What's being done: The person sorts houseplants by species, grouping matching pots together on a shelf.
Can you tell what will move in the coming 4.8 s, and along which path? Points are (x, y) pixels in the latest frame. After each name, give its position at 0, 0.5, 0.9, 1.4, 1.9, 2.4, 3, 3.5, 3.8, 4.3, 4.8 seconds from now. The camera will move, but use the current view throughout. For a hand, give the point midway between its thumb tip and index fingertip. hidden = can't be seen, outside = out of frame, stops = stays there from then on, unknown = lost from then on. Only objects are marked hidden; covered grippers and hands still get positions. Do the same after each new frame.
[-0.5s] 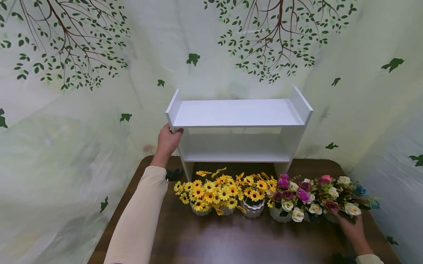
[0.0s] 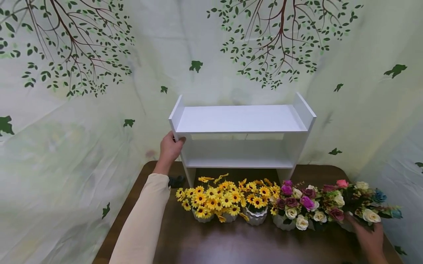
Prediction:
white pot of blue, pink and cream roses: (365, 199) (385, 188) (385, 150) (365, 94) (317, 73) (297, 67) (287, 77) (283, 84) stops

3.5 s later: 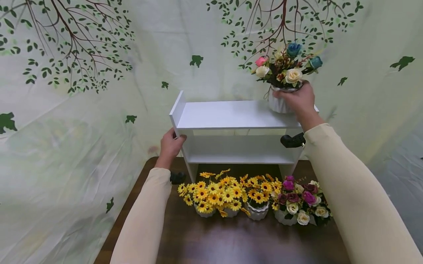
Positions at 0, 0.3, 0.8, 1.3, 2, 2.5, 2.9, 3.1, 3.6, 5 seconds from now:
right hand: (278, 86) (277, 88) (279, 89) (288, 85) (341, 136) (365, 175) (340, 218) (326, 220) (316, 213) unknown

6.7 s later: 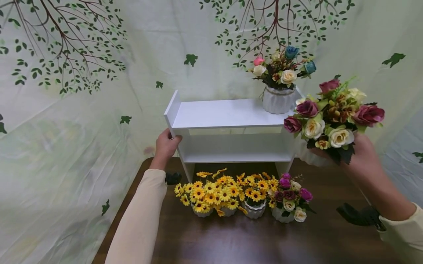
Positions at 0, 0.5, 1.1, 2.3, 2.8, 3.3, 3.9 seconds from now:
white pot of maroon and cream roses: (329, 125) (281, 93) (242, 80) (237, 87) stops
right hand: (315, 132) (270, 98) (237, 87) (232, 92) (233, 91) (242, 109) (303, 172)

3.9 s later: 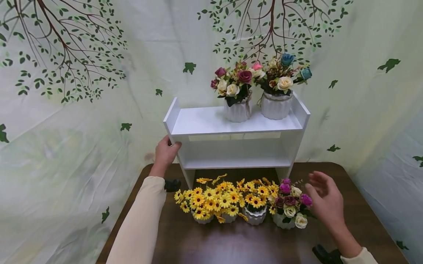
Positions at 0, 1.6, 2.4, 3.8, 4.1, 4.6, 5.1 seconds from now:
white pot of magenta, maroon and cream roses: (289, 205) hidden (292, 201) (300, 162) (294, 148) (270, 127) (230, 110)

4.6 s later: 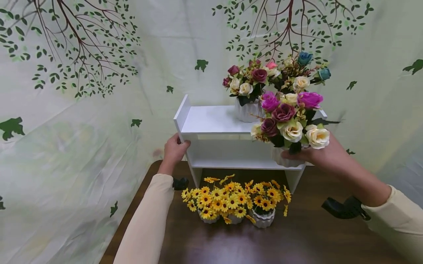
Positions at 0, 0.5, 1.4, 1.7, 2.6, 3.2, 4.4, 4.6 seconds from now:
white pot of magenta, maroon and cream roses: (290, 128) (246, 109) (208, 94) stops
right hand: (278, 136) (239, 121) (201, 106) (197, 103) (204, 103) (215, 143) (276, 216) (272, 226)

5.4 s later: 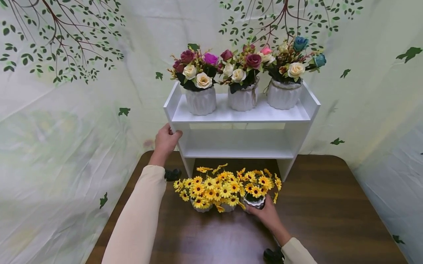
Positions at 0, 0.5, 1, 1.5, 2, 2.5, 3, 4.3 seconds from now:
white pot of yellow sunflowers: (256, 190) (256, 189) (277, 188) (291, 182) (275, 155) (245, 139) (226, 137) (211, 135)
right hand: (248, 198) (248, 197) (268, 197) (279, 189) (265, 163) (233, 144) (211, 139) (203, 142)

